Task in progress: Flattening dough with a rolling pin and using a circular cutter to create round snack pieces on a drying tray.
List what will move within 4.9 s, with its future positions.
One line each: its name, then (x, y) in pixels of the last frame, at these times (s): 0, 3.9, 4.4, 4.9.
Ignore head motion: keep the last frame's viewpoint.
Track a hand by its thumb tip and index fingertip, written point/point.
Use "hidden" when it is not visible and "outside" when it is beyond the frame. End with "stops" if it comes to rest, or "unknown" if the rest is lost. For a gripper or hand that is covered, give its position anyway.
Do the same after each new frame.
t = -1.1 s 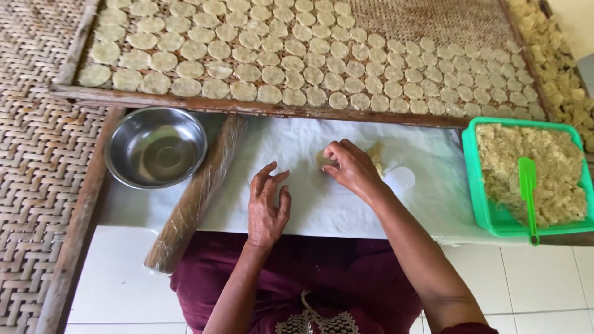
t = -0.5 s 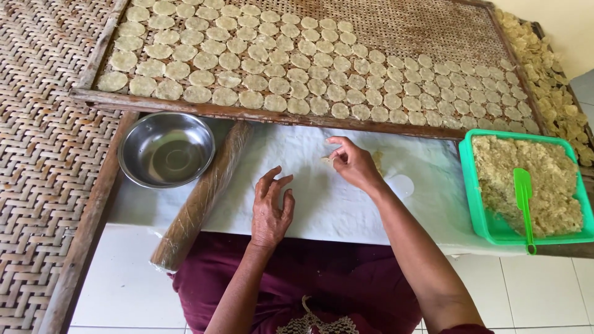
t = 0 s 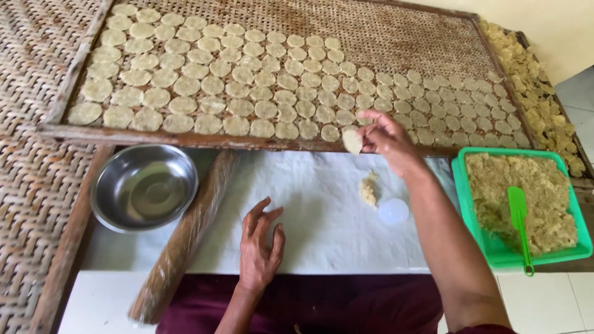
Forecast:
round flat dough piece: (352, 140) (352, 70) (353, 70) (364, 59)
right hand: (369, 131)/(358, 117) (370, 77)/(359, 64) (363, 86)/(351, 70) (370, 81)/(351, 62)

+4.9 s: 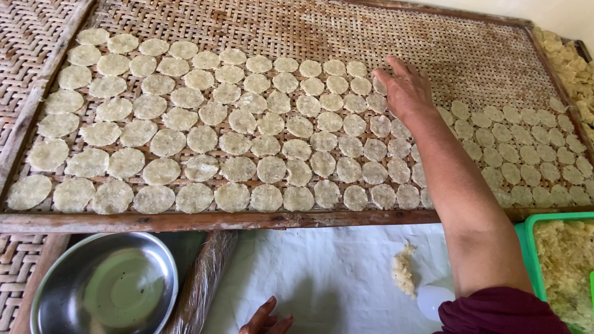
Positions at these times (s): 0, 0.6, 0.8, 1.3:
right hand: (400, 97)/(376, 72) (428, 161)/(418, 131) (460, 226)/(448, 204) (403, 257)/(401, 238)

